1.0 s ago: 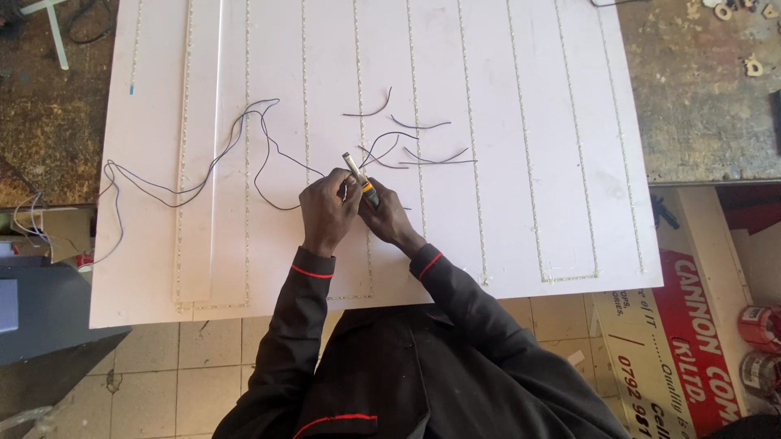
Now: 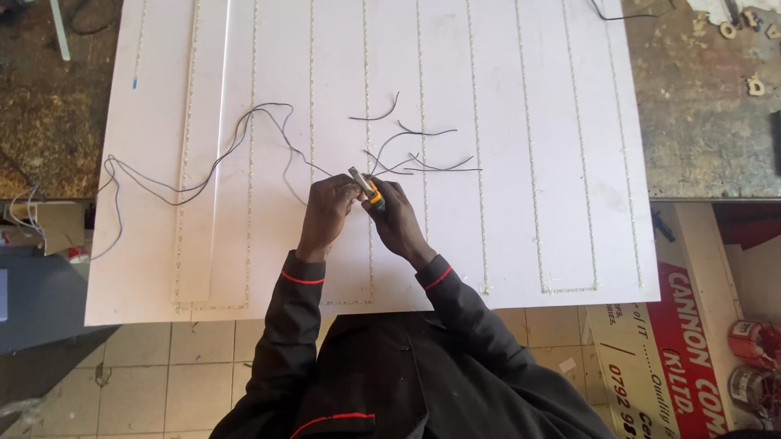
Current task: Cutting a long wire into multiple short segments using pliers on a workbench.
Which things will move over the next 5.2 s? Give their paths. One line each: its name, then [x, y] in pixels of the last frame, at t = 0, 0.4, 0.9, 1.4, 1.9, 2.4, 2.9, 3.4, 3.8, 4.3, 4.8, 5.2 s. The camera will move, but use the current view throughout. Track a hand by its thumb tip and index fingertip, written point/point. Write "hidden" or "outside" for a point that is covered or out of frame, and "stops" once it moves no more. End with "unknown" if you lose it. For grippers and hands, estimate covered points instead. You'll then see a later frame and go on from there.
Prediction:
orange and black pliers: [370, 191] [365, 210] [365, 207] [379, 199] [400, 203] [413, 193] [416, 203] [461, 179] [481, 171] [462, 184] [387, 210] [376, 212]
long dark doubled wire: [236, 138] [234, 140] [232, 145] [237, 145] [236, 142] [237, 145] [239, 149] [226, 160] [239, 158] [242, 154] stops
short dark wire segment: hidden hidden hidden hidden [444, 150] [397, 144] stops
left hand: [356, 189]/[363, 200] [355, 208]/[353, 221] [346, 206]/[351, 217] [366, 198]/[366, 205] [325, 187]/[325, 197] [356, 212]/[365, 213] [379, 227]/[386, 228] [359, 210]/[369, 210] [348, 204]/[358, 205] [335, 192]/[343, 193] [360, 190]/[368, 179] [362, 207]/[351, 169]
right hand: [363, 202]/[365, 178] [360, 214]/[359, 181] [358, 225]/[364, 209] [371, 226]/[374, 222] [392, 217]/[398, 211] [404, 212]/[400, 191] [386, 235]/[395, 200] [429, 200]/[441, 170] [447, 184]/[463, 157] [456, 184]/[445, 173] [378, 236]/[378, 202] [367, 232]/[373, 195]

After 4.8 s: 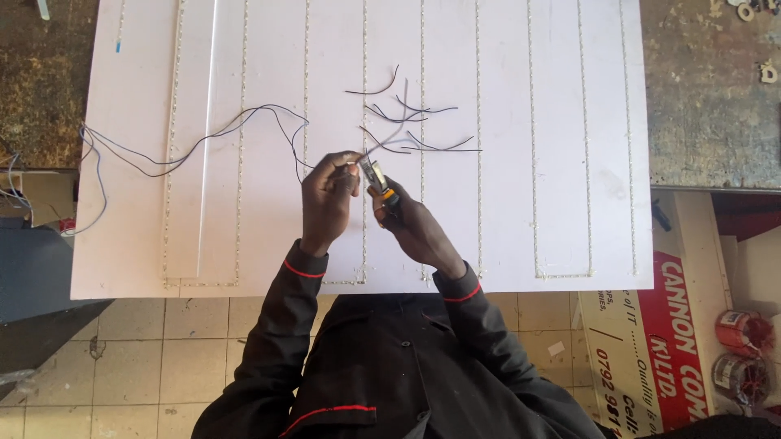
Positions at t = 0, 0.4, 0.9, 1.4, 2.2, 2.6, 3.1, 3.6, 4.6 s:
orange and black pliers: [382, 189] [370, 190] [372, 189] [375, 186] [387, 190] [380, 185] [384, 190] [384, 195] [421, 169]
long dark doubled wire: [232, 124] [234, 123] [231, 124] [222, 124] [232, 118] [226, 121] [226, 125] [231, 143] [226, 143]
short dark wire segment: hidden hidden hidden hidden hidden hidden [423, 179] [423, 176] [392, 284]
left hand: [354, 167]/[363, 155] [356, 184]/[345, 144] [361, 184]/[354, 181] [361, 181]/[368, 187] [375, 182]/[378, 192] [364, 178]/[369, 186] [374, 184]/[368, 192] [360, 172]/[360, 185] [347, 192]/[355, 196]
right hand: [372, 215]/[373, 180] [360, 210]/[368, 172] [365, 214]/[372, 172] [366, 206]/[375, 173] [372, 208]/[378, 204] [371, 198]/[378, 198] [376, 197]/[385, 163] [375, 207]/[384, 198] [409, 189]/[411, 161]

